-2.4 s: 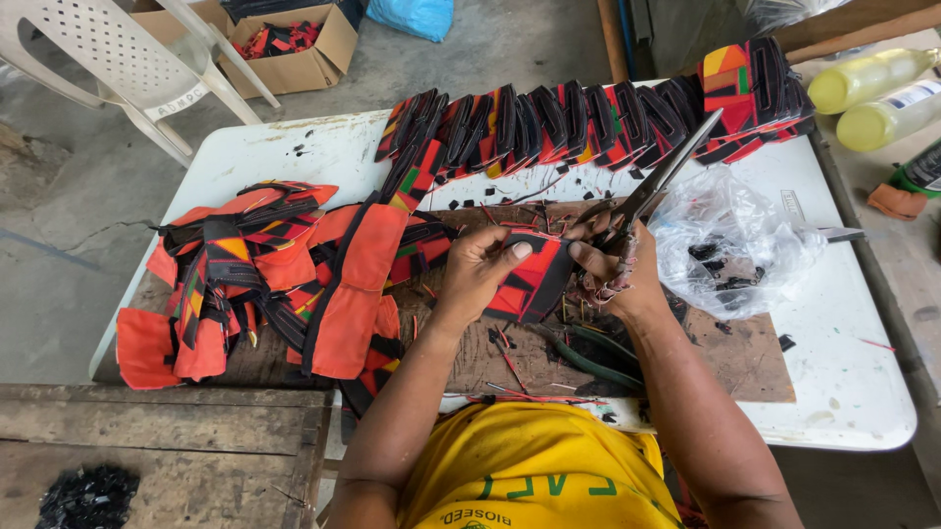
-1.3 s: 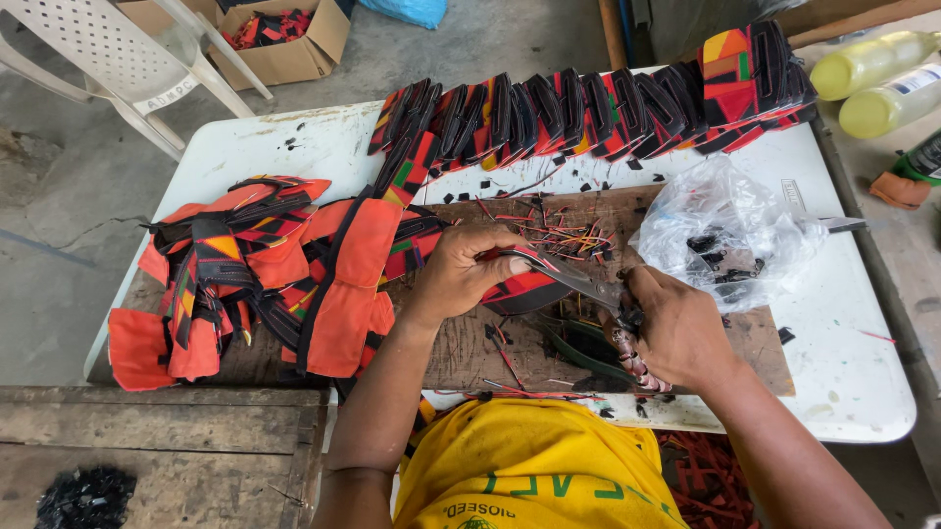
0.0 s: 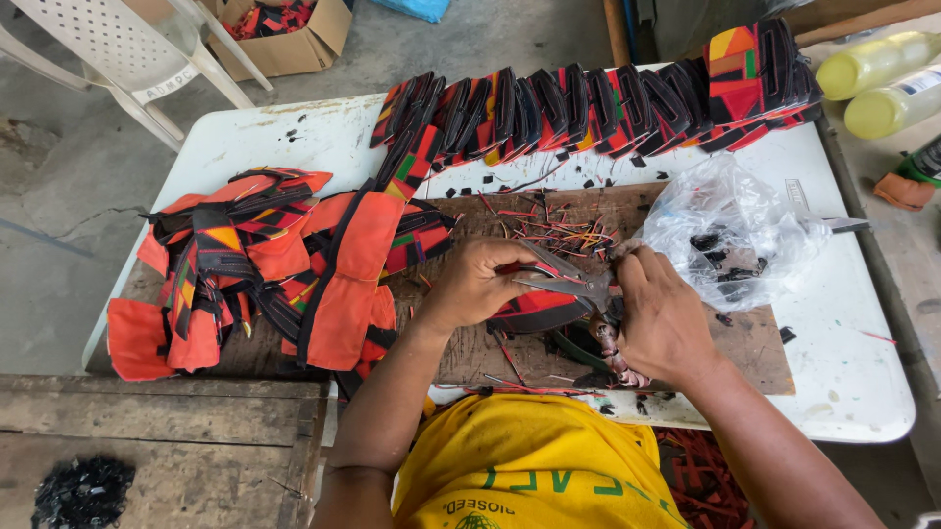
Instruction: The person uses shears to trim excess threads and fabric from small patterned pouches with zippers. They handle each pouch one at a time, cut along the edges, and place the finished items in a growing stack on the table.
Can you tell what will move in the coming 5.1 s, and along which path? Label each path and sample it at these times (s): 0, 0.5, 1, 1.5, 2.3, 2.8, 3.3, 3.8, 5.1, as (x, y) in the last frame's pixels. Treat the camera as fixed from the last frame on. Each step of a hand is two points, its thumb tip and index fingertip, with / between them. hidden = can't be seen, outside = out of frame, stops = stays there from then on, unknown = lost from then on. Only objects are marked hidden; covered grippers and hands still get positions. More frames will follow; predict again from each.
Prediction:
large metal shears with wrapped handle: (591, 295) (600, 295) (612, 216) (624, 204) (641, 209) (629, 202) (604, 216) (570, 240) (571, 254)
red and black patterned pouch: (535, 298) (530, 296) (529, 275) (507, 196) (523, 272) (501, 218) (485, 169) (476, 142) (466, 141)
left hand: (540, 285)/(543, 270) (539, 286)/(542, 269) (541, 266)/(555, 185) (525, 220)/(508, 187) (519, 296)/(519, 257) (526, 262)/(526, 226) (522, 213)/(509, 183) (514, 192)/(502, 162) (507, 191)/(498, 163)
right hand: (601, 311)/(624, 282) (615, 315)/(628, 295) (559, 272)/(586, 252) (559, 237)/(583, 227) (571, 241)/(600, 232) (570, 248)/(592, 234) (555, 248)/(573, 262) (542, 265)/(551, 255) (543, 275)/(548, 263)

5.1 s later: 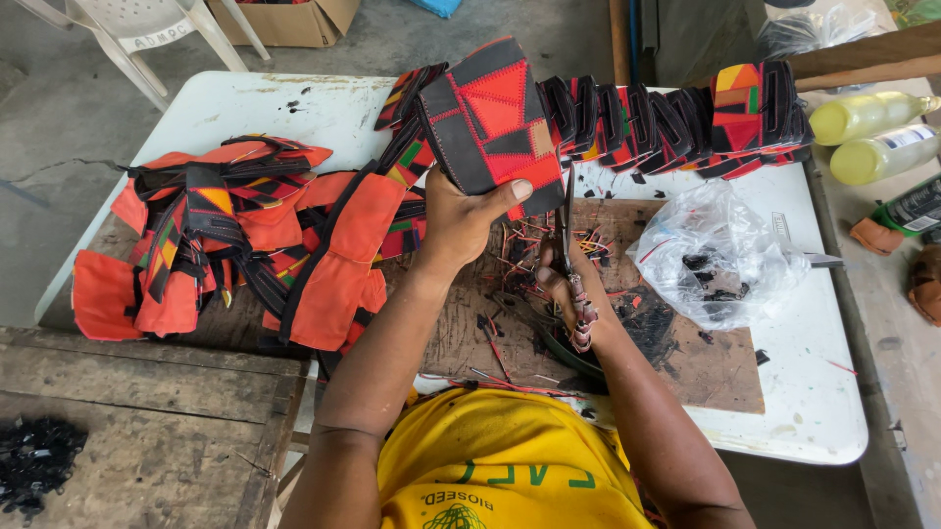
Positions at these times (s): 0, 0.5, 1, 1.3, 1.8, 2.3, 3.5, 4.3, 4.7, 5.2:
large metal shears with wrapped handle: (569, 257) (565, 254) (563, 249) (564, 252) (607, 212) (625, 212) (574, 262) (580, 270) (580, 270) (566, 274)
red and black patterned pouch: (491, 129) (488, 126) (506, 138) (506, 149) (518, 188) (541, 241) (501, 271) (771, 68) (719, 112) (719, 112)
left hand: (525, 185)/(519, 156) (522, 185)/(516, 154) (525, 197)/(519, 144) (525, 206)/(520, 160) (526, 239)/(527, 189) (532, 284)/(539, 230) (469, 215)/(516, 222) (527, 197)/(534, 190) (499, 266)/(493, 257) (348, 249)/(315, 232)
right hand: (540, 275)/(546, 264) (539, 272)/(551, 277) (537, 274)/(544, 272) (539, 274)/(546, 274) (562, 252)/(571, 255) (565, 242)/(596, 240) (607, 282)/(617, 249) (765, 125)/(783, 124) (766, 133)/(807, 131) (591, 313)/(593, 280)

